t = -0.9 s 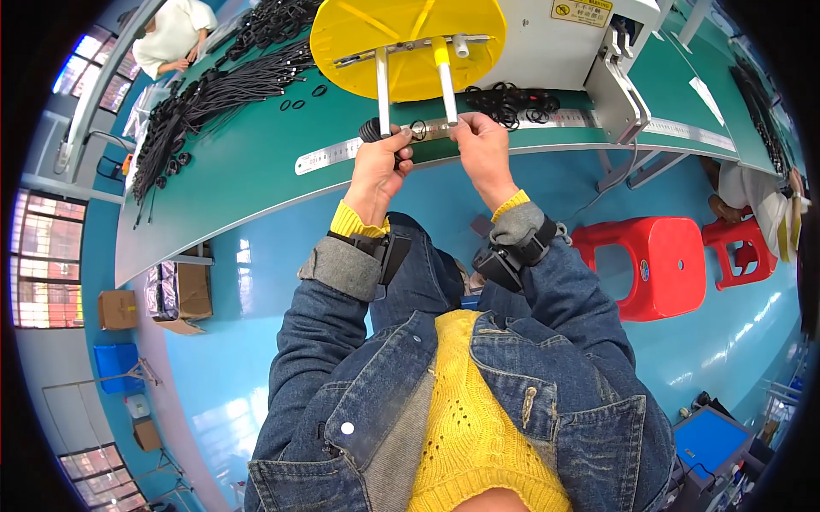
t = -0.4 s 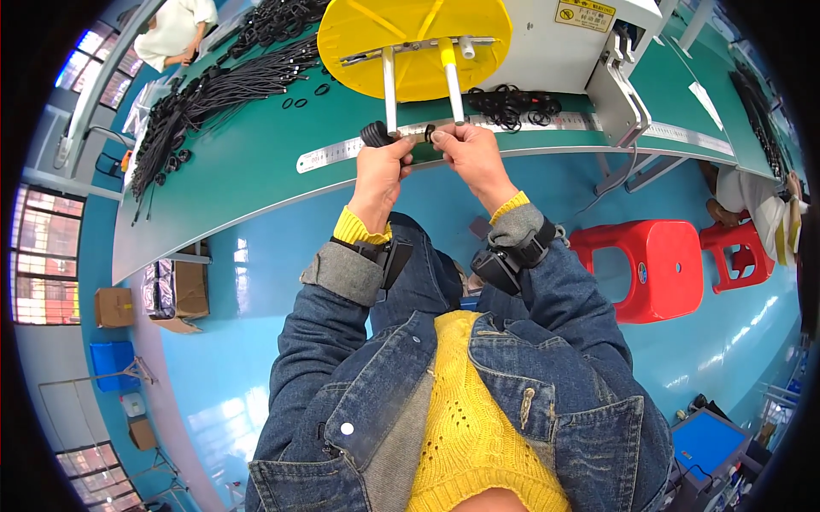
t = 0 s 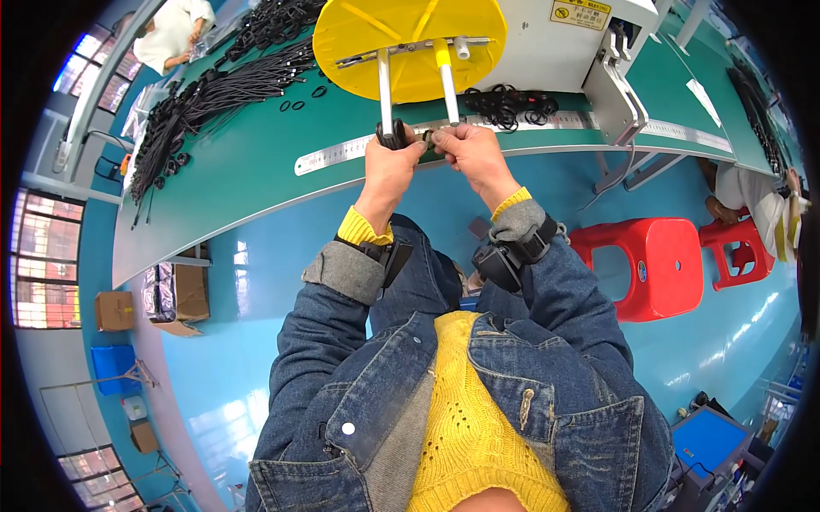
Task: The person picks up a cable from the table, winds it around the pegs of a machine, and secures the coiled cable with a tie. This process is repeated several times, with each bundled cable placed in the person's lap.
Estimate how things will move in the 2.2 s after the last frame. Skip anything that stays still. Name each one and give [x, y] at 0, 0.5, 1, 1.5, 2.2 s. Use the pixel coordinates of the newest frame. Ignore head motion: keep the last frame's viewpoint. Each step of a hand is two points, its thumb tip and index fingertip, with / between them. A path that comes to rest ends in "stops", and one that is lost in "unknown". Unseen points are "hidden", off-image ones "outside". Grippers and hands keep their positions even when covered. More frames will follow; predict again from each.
coiled black cable: [391, 133] [388, 128] [376, 134] [369, 160] [437, 232]
black elastic band: [429, 137] [446, 129] [427, 133] [411, 175] [446, 253]
left hand: [422, 147]/[413, 144] [410, 133]/[400, 131] [417, 138]/[404, 135] [403, 171]/[394, 158] [446, 268]/[448, 251]
right hand: [435, 134]/[434, 140] [452, 131]/[448, 135] [438, 145]/[437, 141] [429, 223]/[430, 223] [444, 232]/[424, 215]

